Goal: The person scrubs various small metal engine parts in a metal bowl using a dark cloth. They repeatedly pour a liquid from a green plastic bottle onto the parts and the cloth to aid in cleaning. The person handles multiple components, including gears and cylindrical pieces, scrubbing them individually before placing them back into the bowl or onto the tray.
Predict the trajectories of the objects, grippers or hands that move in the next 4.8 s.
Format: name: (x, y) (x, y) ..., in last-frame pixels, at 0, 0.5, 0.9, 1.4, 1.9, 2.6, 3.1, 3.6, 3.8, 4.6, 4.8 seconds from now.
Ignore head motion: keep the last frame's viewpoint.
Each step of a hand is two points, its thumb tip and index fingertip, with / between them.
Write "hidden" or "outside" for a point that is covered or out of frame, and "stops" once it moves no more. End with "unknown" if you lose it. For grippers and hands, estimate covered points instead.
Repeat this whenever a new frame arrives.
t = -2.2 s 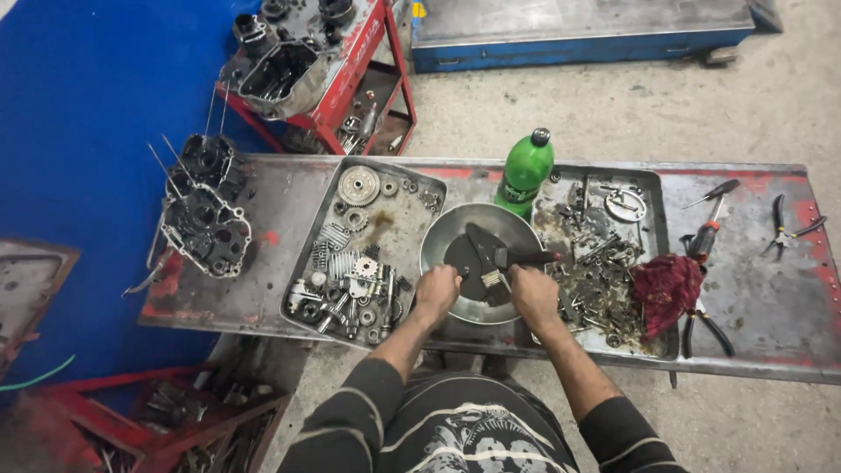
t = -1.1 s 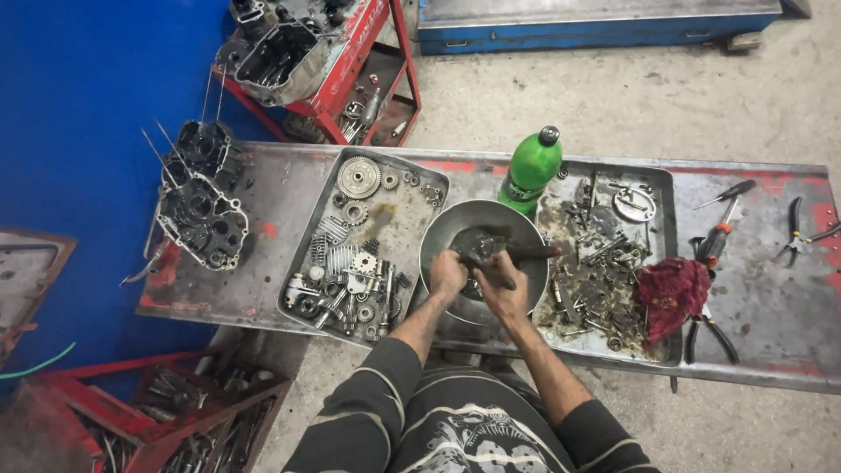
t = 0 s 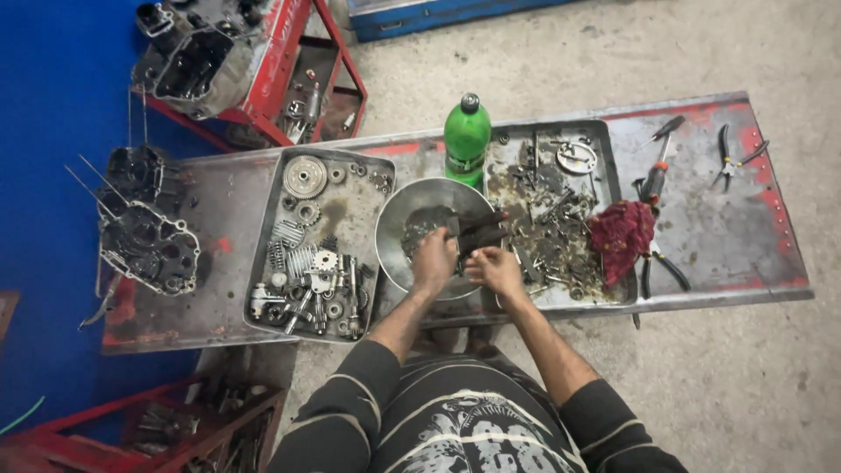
red patterned rag: (622, 236) (622, 236) (622, 236) (626, 219) (548, 284) (660, 250) stops
handful of small metal parts: hidden hidden hidden hidden hidden hidden hidden (555, 248) (544, 249) (543, 247) (536, 250)
left hand: (451, 241)/(448, 234) (533, 266)/(531, 251) (527, 261)/(528, 252) (532, 266)/(536, 242) (562, 262)/(559, 266) (569, 261)/(570, 258) (600, 244)/(590, 235) (554, 251)/(559, 242) (551, 246)/(551, 246) (542, 237)/(548, 240) (542, 229)/(541, 242)
right hand: (472, 251)/(474, 252) (544, 269)/(544, 267) (552, 283)/(555, 282) (613, 232)/(615, 223) (554, 271)/(557, 247) (672, 245)/(714, 223) (615, 241)/(608, 224) (602, 218)/(602, 216) (591, 206)/(588, 193) (581, 210)/(584, 203) (564, 204)/(564, 191)

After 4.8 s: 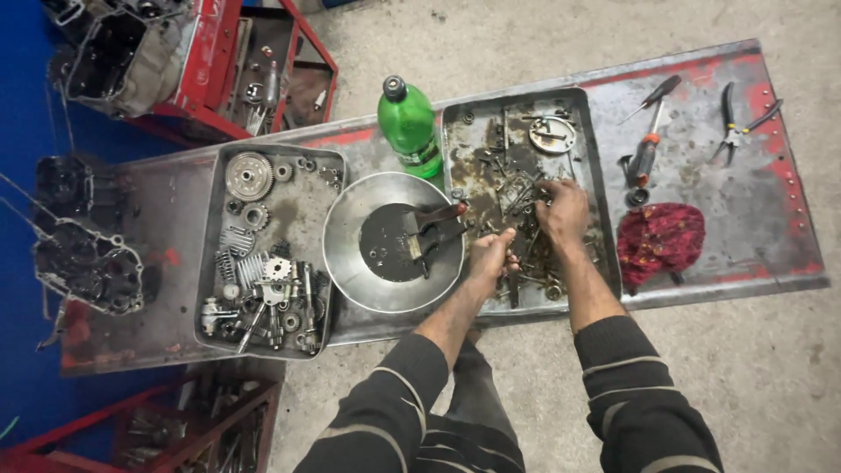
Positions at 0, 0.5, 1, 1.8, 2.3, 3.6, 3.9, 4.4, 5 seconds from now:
round silver metal cover: (552, 134) (552, 134) (552, 134) (547, 137) (537, 128) (512, 214) (513, 220) (389, 233) (381, 226)
left hand: (512, 231)/(511, 246) (512, 226)/(511, 240) (511, 228)/(513, 230) (518, 156)/(520, 148) (520, 157)/(521, 154) (500, 212)/(495, 211) (502, 223)/(498, 220) (374, 241)/(374, 240) (356, 235)/(356, 234)
right hand: (538, 199)/(538, 184) (543, 203)/(547, 199) (543, 214)/(547, 203) (554, 154)/(563, 128) (535, 148)/(540, 138) (502, 143)/(509, 142) (511, 164)/(519, 163) (389, 228)/(399, 230) (379, 210)/(390, 195)

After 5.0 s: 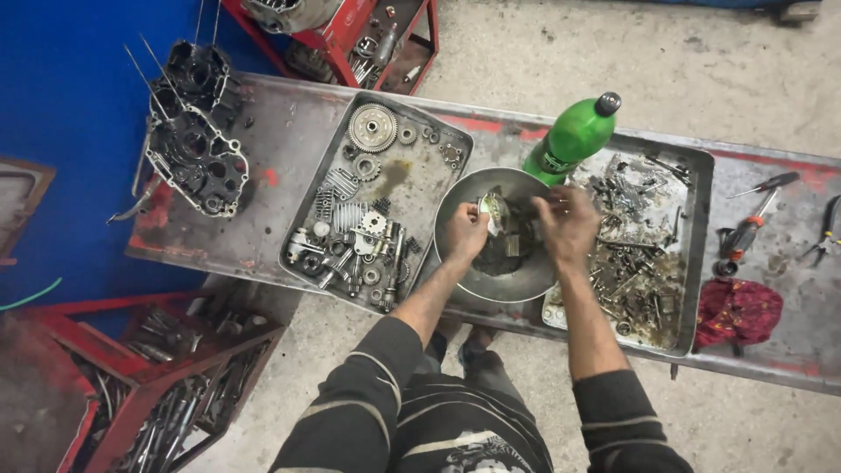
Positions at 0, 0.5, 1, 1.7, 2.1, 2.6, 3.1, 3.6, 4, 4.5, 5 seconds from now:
paintbrush with red-tipped handle: (528, 210) (511, 245) (520, 234) (528, 244) (523, 239) (526, 216) (538, 221) (541, 225) (529, 221) (527, 224) (520, 225)
round silver metal cover: (493, 213) (480, 229) (485, 232) (493, 222) (490, 223) (493, 222) (486, 215) (487, 214) (482, 224) (493, 220) (502, 221)
left hand: (485, 214)/(480, 213) (484, 203)/(474, 212) (492, 210)/(507, 207) (485, 192)/(497, 190) (483, 195)/(497, 196) (506, 200)/(494, 211) (490, 221)/(490, 202) (486, 203)/(476, 192) (478, 192)/(489, 192) (491, 195)/(506, 209) (506, 197)/(516, 202)
right hand: (535, 199)/(552, 189) (481, 249)/(487, 231) (497, 235)/(505, 224) (513, 253)/(520, 244) (505, 242)/(511, 227) (515, 219)/(521, 209) (522, 217)/(529, 203) (521, 227)/(533, 214) (523, 228)/(529, 217) (514, 227)/(524, 211) (515, 227)/(518, 209)

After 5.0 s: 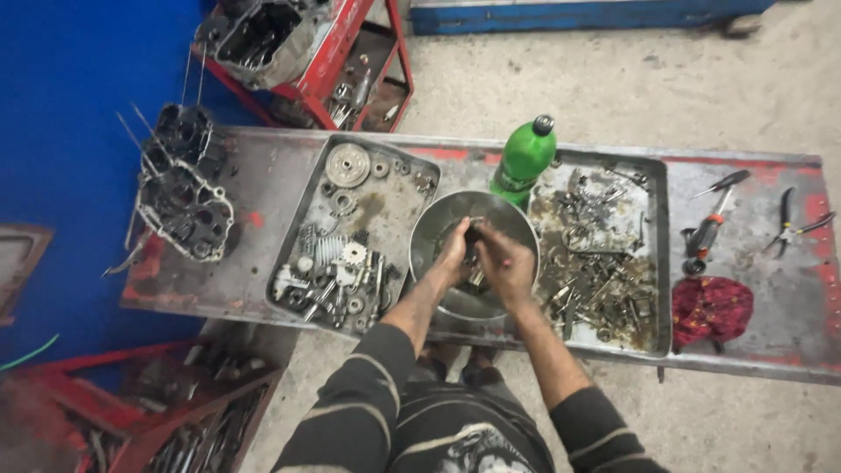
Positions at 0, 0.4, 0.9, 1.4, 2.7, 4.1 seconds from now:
paintbrush with dark handle: (480, 275) (480, 275) (480, 275) (480, 275) (480, 275) (458, 256)
left hand: (471, 218)/(483, 222) (452, 216)/(466, 210) (457, 213)/(449, 212) (460, 276)/(457, 251) (479, 262)/(484, 244) (496, 270)/(488, 271)
right hand: (476, 245)/(477, 228) (463, 252)/(469, 240) (496, 246)/(500, 233) (493, 260)/(492, 243) (501, 253)/(496, 241) (498, 264)/(497, 251)

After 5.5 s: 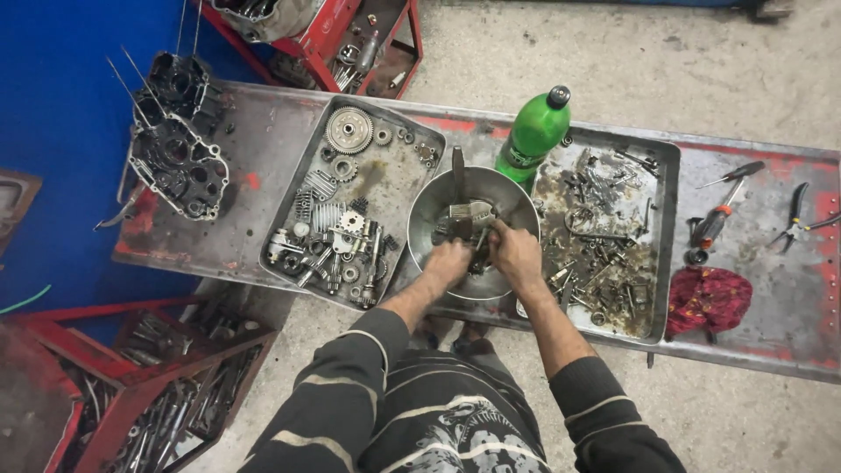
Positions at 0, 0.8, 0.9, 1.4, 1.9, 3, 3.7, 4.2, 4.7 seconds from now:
paintbrush with red-tipped handle: (485, 236) (510, 237) (511, 238) (504, 240) (503, 242) (500, 241) (490, 240) (499, 238) (504, 231)
left hand: (465, 255)/(463, 249) (467, 247)/(474, 231) (466, 244)/(472, 226) (463, 232)/(464, 232) (466, 241)/(468, 234) (474, 225)/(471, 231) (464, 230)/(470, 243) (451, 246)/(456, 238) (469, 248)/(471, 233)
right hand: (493, 237)/(493, 230) (490, 248)/(498, 231) (481, 248)/(488, 228) (479, 240)/(485, 224) (494, 254)/(500, 239) (478, 236)/(489, 249) (493, 246)/(499, 234) (489, 238)/(498, 229) (503, 235)/(506, 230)

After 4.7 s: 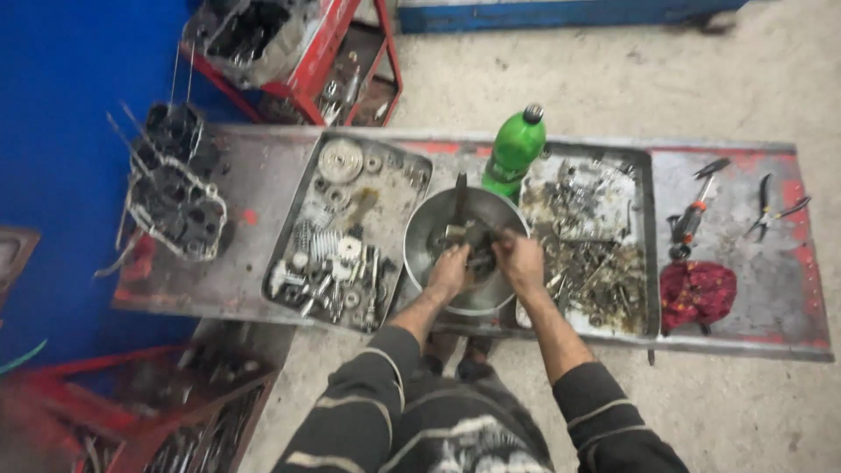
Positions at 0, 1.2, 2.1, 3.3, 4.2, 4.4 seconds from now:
paintbrush with red-tipped handle: (497, 242) (504, 244) (482, 251) (490, 245) (488, 241) (494, 246)
small cylindrical metal part: (470, 260) (460, 249) (467, 281) (448, 247) (450, 236) (449, 243)
left hand: (465, 261)/(466, 248) (465, 250)/(468, 244) (476, 263)/(478, 267) (458, 250)/(453, 237) (448, 217)/(460, 219) (439, 218)/(450, 218)
right hand: (496, 246)/(499, 241) (481, 246)/(489, 231) (488, 254)/(491, 256) (487, 250)/(490, 236) (461, 240)/(469, 226) (481, 247)/(488, 234)

